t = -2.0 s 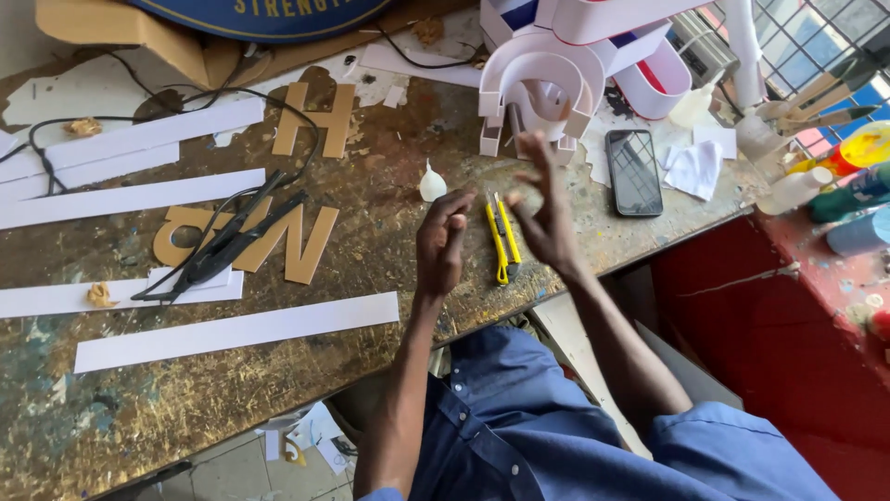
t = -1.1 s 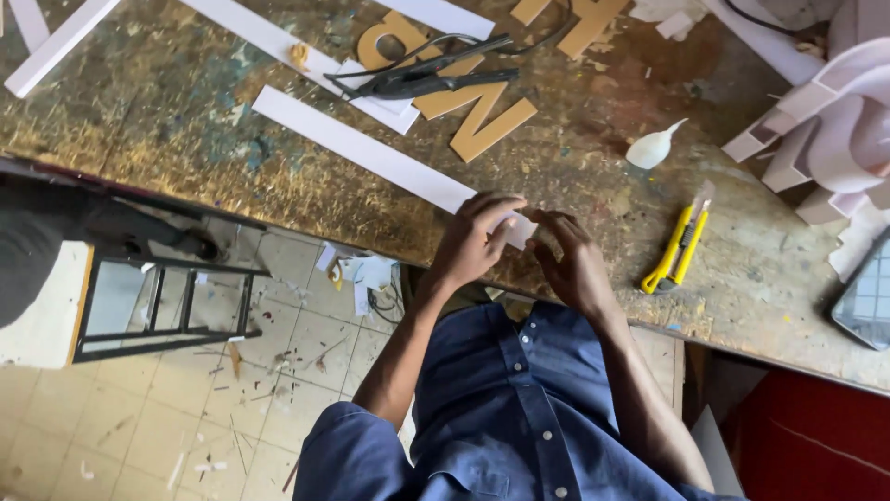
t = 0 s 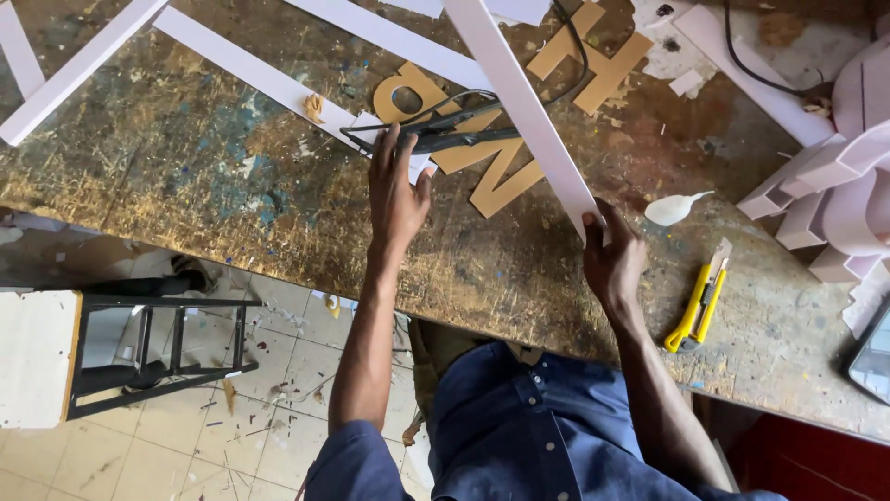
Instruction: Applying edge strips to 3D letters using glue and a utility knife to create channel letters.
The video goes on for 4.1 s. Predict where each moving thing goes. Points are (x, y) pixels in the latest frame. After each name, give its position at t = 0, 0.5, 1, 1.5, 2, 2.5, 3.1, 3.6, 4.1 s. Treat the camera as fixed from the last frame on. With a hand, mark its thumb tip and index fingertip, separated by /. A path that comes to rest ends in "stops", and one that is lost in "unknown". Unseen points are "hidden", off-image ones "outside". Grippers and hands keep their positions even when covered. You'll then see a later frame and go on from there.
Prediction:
long white plastic edge strip: (517, 95) (578, 91) (565, 95) (562, 109) (568, 101) (583, 103) (597, 188) stops
black corded hair straightener: (442, 134) (455, 132) (401, 152) (241, 114) (228, 107) stops
acrylic letter d: (412, 96) (412, 96) (412, 96) (412, 96) (412, 96) (433, 111) (501, 232) (576, 288) (549, 302)
yellow utility knife: (699, 301) (699, 301) (699, 301) (699, 301) (699, 301) (699, 301) (697, 294) (694, 288) (657, 322)
left hand: (429, 173)/(416, 141) (432, 166)/(410, 145) (375, 195)/(417, 195) (270, 127)/(252, 129) (422, 151)/(423, 132) (421, 128)/(425, 96) (470, 239)/(463, 216) (557, 292)/(554, 278) (567, 340)/(567, 282)
right hand: (588, 217)/(588, 199) (619, 213)/(631, 196) (603, 214)/(612, 198) (597, 217)/(606, 200) (605, 210)/(620, 191) (617, 212)/(634, 197) (679, 269)/(695, 254) (686, 307)/(726, 272) (662, 312)/(668, 277)

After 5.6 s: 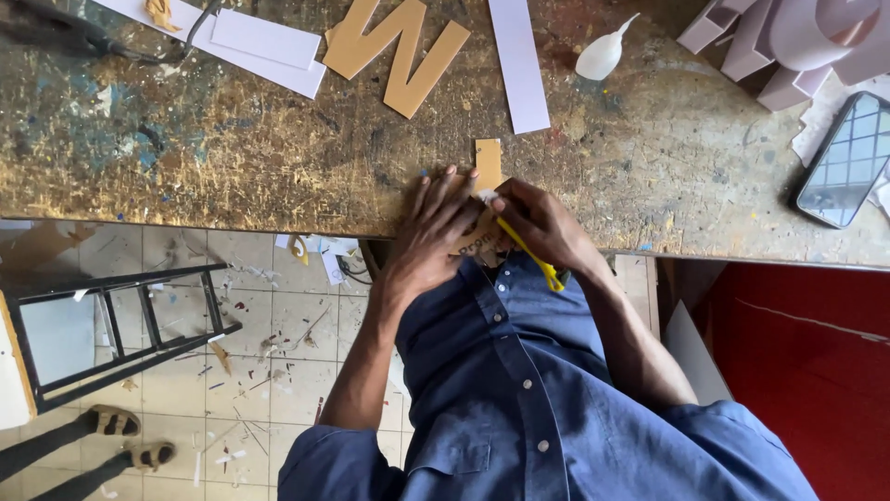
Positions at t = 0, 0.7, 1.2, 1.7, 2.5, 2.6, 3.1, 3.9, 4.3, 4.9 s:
acrylic letter d: (480, 202) (486, 202) (490, 195) (489, 193) (570, 101) (572, 85) (583, 154) (526, 128) (512, 168) (546, 102)
yellow utility knife: (528, 248) (548, 202) (561, 172) (565, 182) (652, 185) stops
left hand: (473, 254)/(482, 207) (498, 255)/(518, 204) (502, 240)/(522, 203) (505, 235)/(516, 201) (480, 126)/(478, 75) (515, 147)/(518, 106) (534, 163)/(536, 160) (490, 129)/(499, 120) (492, 140)/(501, 110) (497, 140)/(502, 148)
right hand: (504, 207)/(495, 204) (578, 182)/(577, 188) (573, 172)/(572, 183) (569, 172)/(564, 180) (574, 149)/(548, 152) (579, 139)/(551, 146) (596, 101)/(595, 37) (572, 141)/(576, 104) (558, 165)/(553, 117) (527, 157)/(523, 181)

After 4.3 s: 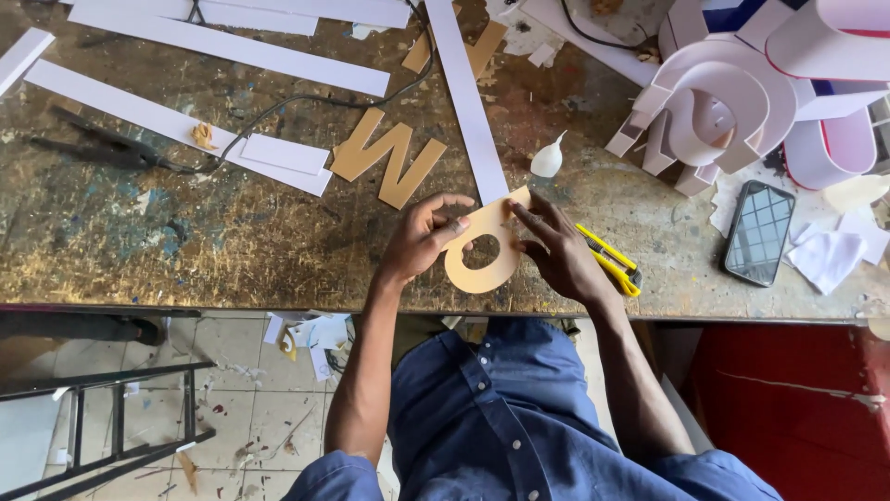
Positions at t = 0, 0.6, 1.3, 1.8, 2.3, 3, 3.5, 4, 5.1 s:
acrylic letter d: (484, 245) (506, 194) (494, 184) (503, 160) (505, 152) (478, 134) (471, 140) (469, 134) (481, 151)
left hand: (467, 223)/(472, 202) (470, 222)/(474, 229) (465, 217)/(473, 224) (461, 185)/(465, 198) (460, 168)/(467, 175) (440, 162)/(446, 164) (428, 166)/(438, 166) (431, 162)/(440, 161) (394, 155)/(417, 148)
right hand: (521, 242)/(512, 204) (496, 236)/(495, 256) (483, 237)/(475, 252) (538, 202)/(521, 184) (535, 174)/(519, 192) (509, 157)/(495, 161) (503, 155)/(487, 168) (502, 155)/(485, 170) (519, 165)/(511, 183)

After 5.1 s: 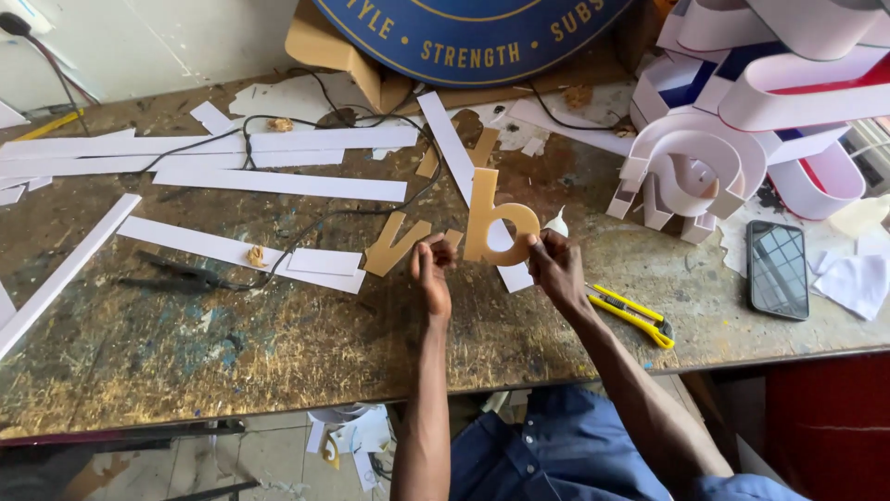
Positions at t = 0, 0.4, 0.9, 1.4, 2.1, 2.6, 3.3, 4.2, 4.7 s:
acrylic letter d: (496, 227) (475, 246) (467, 285) (483, 320) (488, 324) (487, 321) (493, 321) (475, 312) (516, 307)
yellow utility knife: (630, 315) (630, 315) (668, 326) (641, 310) (600, 287) (603, 289) (606, 289) (594, 292) (596, 281)
left hand: (421, 242)/(440, 233) (515, 279)/(465, 220) (436, 289)/(465, 242) (442, 320)/(489, 281) (457, 325)/(500, 288) (453, 323)/(497, 282) (467, 329)/(502, 287) (456, 318)/(478, 278) (550, 326)/(507, 273)
right hand: (532, 234)/(527, 250) (504, 283)/(503, 279) (592, 292)/(601, 272) (527, 268)/(524, 272) (529, 268)/(533, 274) (532, 267)/(534, 272) (524, 269)/(531, 268) (525, 284)/(532, 289) (514, 275)/(514, 258)

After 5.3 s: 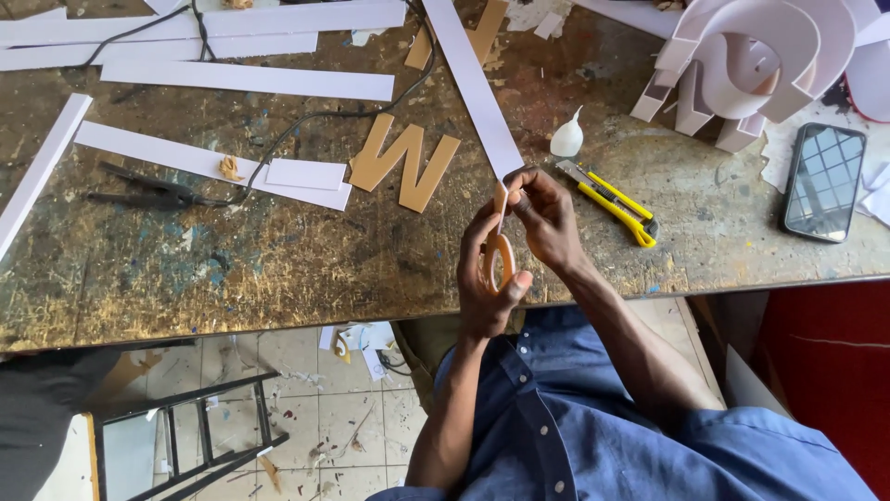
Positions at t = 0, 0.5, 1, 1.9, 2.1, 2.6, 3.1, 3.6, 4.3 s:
acrylic letter d: (498, 250) (450, 243) (419, 227) (389, 235) (386, 241) (421, 258) (473, 234) (446, 231) (420, 260)
brown backing paper: (501, 198) (472, 237) (454, 253) (405, 260) (392, 274) (423, 300) (492, 257) (431, 264) (391, 241)
left hand: (531, 273)/(496, 210) (430, 255)/(445, 208) (412, 245)/(402, 193) (340, 255)/(355, 201) (351, 273)/(363, 203) (391, 313)/(426, 222) (436, 257)/(482, 187) (407, 244)/(443, 197) (361, 279)/(386, 213)
right hand: (507, 194)/(505, 194) (490, 239)/(487, 244) (496, 243)/(493, 246) (412, 261)/(410, 258) (392, 277)/(396, 277) (432, 279)/(436, 278) (519, 236)/(516, 210) (438, 300)/(439, 292) (417, 191)/(415, 202)

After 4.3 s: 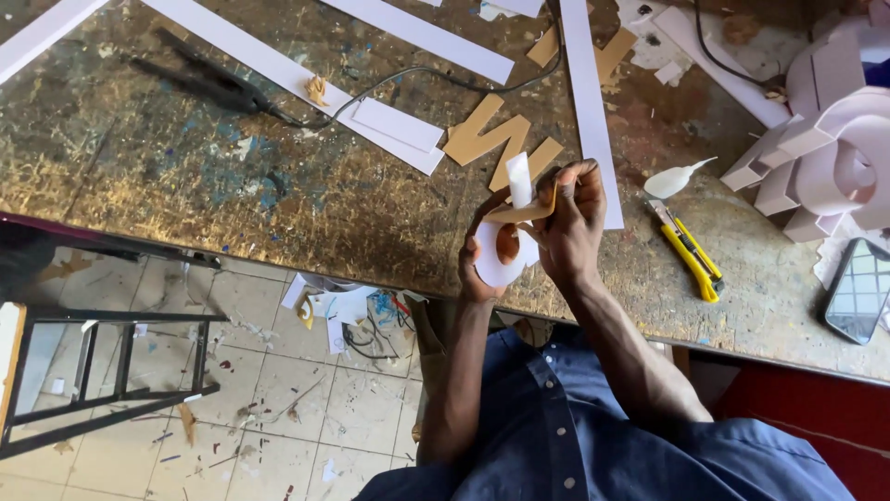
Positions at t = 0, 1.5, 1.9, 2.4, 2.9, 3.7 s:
acrylic letter d: (508, 239) (567, 221) stops
yellow utility knife: (688, 252) (688, 252) (688, 252) (688, 252) (688, 252) (671, 232)
brown backing paper: (523, 210) (673, 248) (629, 209) (568, 156) (499, 96) hidden
left hand: (466, 239)/(503, 182) (571, 224)/(542, 187) (490, 229)/(500, 189) (489, 208)/(495, 200) (510, 216)/(511, 209) (582, 264)/(575, 238)
right hand: (577, 169)/(567, 179) (713, 206)/(692, 208) (554, 296)/(527, 253) (619, 261)/(611, 264) (537, 158)/(514, 118) (671, 261)/(695, 232)

